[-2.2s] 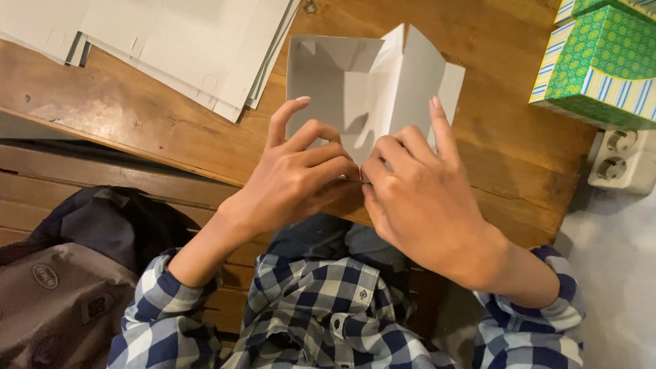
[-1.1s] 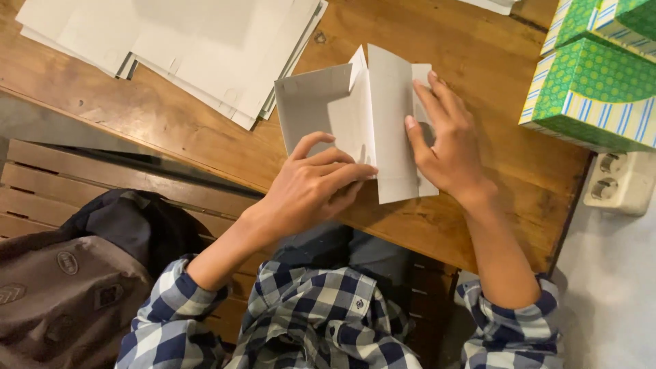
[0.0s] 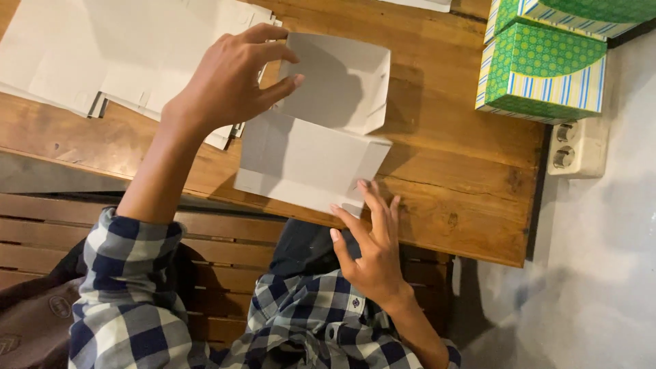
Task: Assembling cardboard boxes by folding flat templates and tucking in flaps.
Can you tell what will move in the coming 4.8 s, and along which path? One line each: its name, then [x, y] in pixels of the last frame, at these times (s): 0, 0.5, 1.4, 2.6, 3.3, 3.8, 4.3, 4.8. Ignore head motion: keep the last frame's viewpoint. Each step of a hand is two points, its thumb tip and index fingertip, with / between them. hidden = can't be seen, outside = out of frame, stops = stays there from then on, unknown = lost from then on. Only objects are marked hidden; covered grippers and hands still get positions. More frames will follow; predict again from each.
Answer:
green patterned cardboard box with white interior: [320, 121] [318, 115] [324, 111] [324, 113] [338, 95] [348, 95] [356, 91] [357, 90]
left hand: [301, 79]/[292, 63] [349, 67]/[373, 86] [289, 179]/[294, 167] [314, 145]/[294, 151] [309, 152]/[308, 151] [337, 143]/[329, 151] [352, 126]/[343, 146] [350, 121]/[349, 142]
right hand: [335, 231]/[332, 209] [360, 192]/[355, 182] [356, 168]/[355, 170] [356, 176]/[355, 180] [360, 156]/[345, 155] [354, 152]/[353, 163] [364, 152]/[360, 152] [369, 149]/[369, 155]

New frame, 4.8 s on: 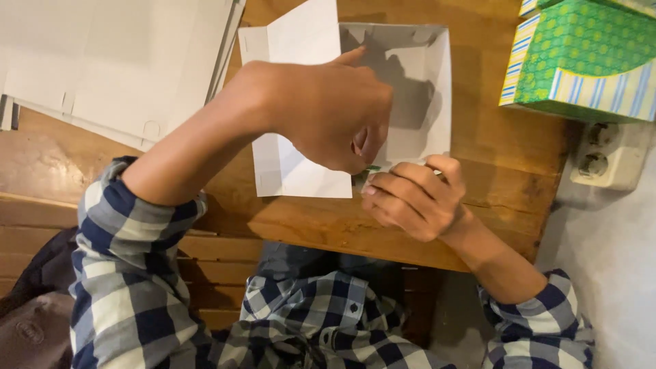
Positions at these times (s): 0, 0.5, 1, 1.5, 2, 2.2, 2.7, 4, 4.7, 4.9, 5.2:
green patterned cardboard box with white interior: [359, 105] [365, 106] [372, 91] [375, 90] [376, 96] [371, 93] [372, 95] stops
left hand: [350, 151]/[348, 176] [356, 152]/[336, 166] [357, 146]/[353, 162] [388, 139]/[378, 157] [394, 146]/[381, 154] [393, 146]/[376, 155] [392, 144]/[377, 159] [401, 147]/[393, 163] [398, 146]/[393, 159] [398, 148]/[394, 156] [400, 151]/[392, 157]
right hand: [373, 183]/[373, 189] [371, 185]/[377, 191] [389, 170]/[390, 180] [413, 162]/[406, 172] [403, 170]/[407, 174] [402, 168]/[404, 176] [400, 169]/[407, 176] [418, 167]/[407, 165] [414, 169]/[406, 168] [411, 168]/[407, 167] [419, 161]/[409, 165]

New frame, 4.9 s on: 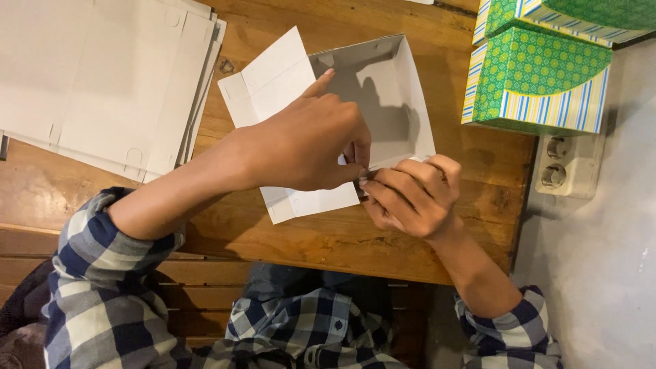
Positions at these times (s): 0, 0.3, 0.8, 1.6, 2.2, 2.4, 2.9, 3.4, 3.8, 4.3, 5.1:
green patterned cardboard box with white interior: [336, 121] [335, 122] [338, 131] [340, 131] [342, 132] [345, 131] [347, 126] [356, 124] [354, 127] [354, 129] [361, 126]
left hand: [359, 167]/[356, 175] [361, 169]/[354, 175] [367, 172]/[357, 187] [370, 175]/[357, 184] [379, 189]/[361, 195] [378, 218]/[369, 174] [366, 202]/[363, 183] [347, 190]/[364, 169] [358, 197]/[359, 181] [353, 186]/[357, 184] [367, 194]/[366, 178]
right hand: [372, 185]/[369, 184] [379, 178]/[370, 182] [378, 177]/[385, 192] [382, 183]/[380, 195] [381, 179]/[392, 185] [370, 195]/[394, 178] [375, 194]/[391, 181] [378, 191]/[393, 184] [373, 193]/[392, 188] [380, 190]/[388, 191] [404, 173]/[398, 170]

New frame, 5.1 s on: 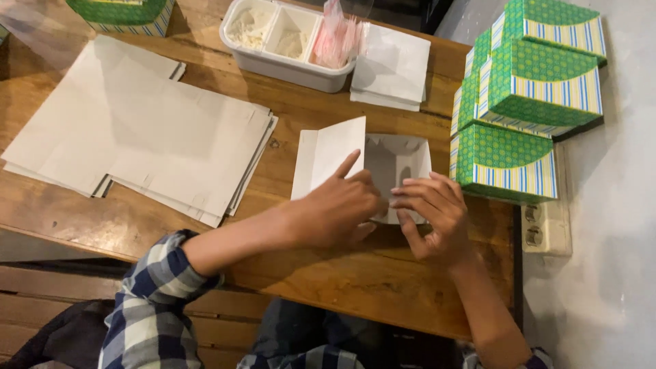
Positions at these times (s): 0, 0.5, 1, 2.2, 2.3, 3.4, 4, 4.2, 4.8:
green patterned cardboard box with white interior: [364, 176] [362, 180] [363, 181] [362, 182] [359, 184] [364, 178] [373, 170] stops
left hand: [369, 228]/[369, 217] outside outside [370, 278]/[378, 260] [354, 263]/[343, 228] [327, 208]/[304, 151] [331, 185]/[318, 165] [325, 172]/[305, 129] [384, 194]/[363, 182]
right hand: [395, 208]/[392, 208] [402, 208]/[391, 210] [404, 207]/[395, 209] [408, 199]/[400, 196] [403, 212]/[397, 208] [436, 154]/[416, 155] [430, 177]/[440, 157] [427, 185]/[440, 166] [437, 183]/[451, 177]

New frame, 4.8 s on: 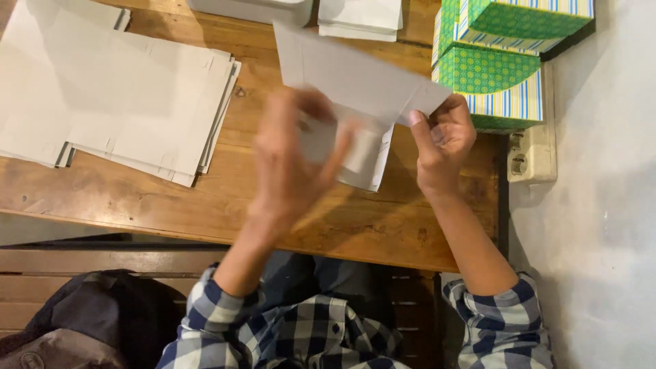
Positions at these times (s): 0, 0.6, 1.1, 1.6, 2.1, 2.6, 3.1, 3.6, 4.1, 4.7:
green patterned cardboard box with white interior: [351, 108] [344, 120] [342, 124] [332, 114] [330, 105] [323, 100] [319, 95] [320, 91] [343, 77] [331, 86]
left hand: [350, 124]/[325, 112] [440, 145]/[430, 145] [410, 134]/[399, 114] [393, 138]/[388, 135] [387, 135]/[375, 133] [372, 136]/[367, 137] [367, 128]/[355, 135] [358, 135]/[357, 138] [364, 129]/[365, 128] [371, 138]/[372, 136]
right hand: [414, 114]/[429, 106] [422, 123]/[424, 111] [405, 118]/[420, 116] [402, 120]/[412, 121] [399, 119]/[411, 118] [394, 127]/[400, 122] [398, 132]/[399, 127] [392, 139]/[392, 136] [389, 150]/[397, 145] [385, 147]/[395, 144]

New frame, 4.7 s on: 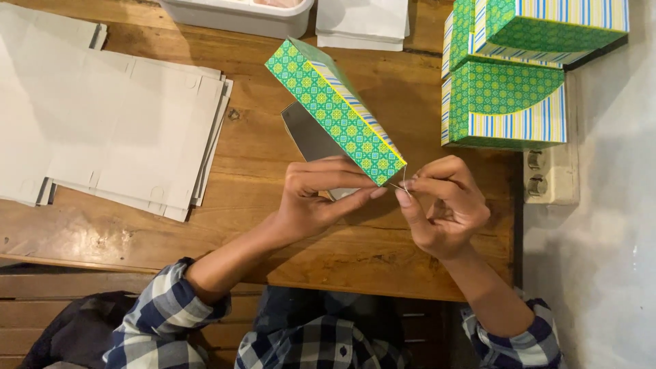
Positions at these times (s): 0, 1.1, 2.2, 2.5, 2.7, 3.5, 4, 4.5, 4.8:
green patterned cardboard box with white interior: [333, 125] [322, 129] [326, 127] [352, 133] [349, 121] [353, 133] [379, 129] [388, 115] [390, 105]
left hand: [380, 187]/[382, 188] [378, 189]/[378, 194] [384, 198]/[369, 188] [268, 114]/[200, 48] [281, 105]/[254, 67] [309, 137]/[300, 140] [325, 153]/[325, 150] [339, 162]/[335, 159] [343, 166]/[343, 165]
right hand: [395, 189]/[406, 186] [389, 191]/[397, 192] [371, 193]/[409, 180] [423, 138]/[448, 119] [431, 99]/[448, 81] [339, 148]/[347, 160] [377, 167]/[382, 170] [380, 159]/[396, 162] [388, 154]/[397, 157]

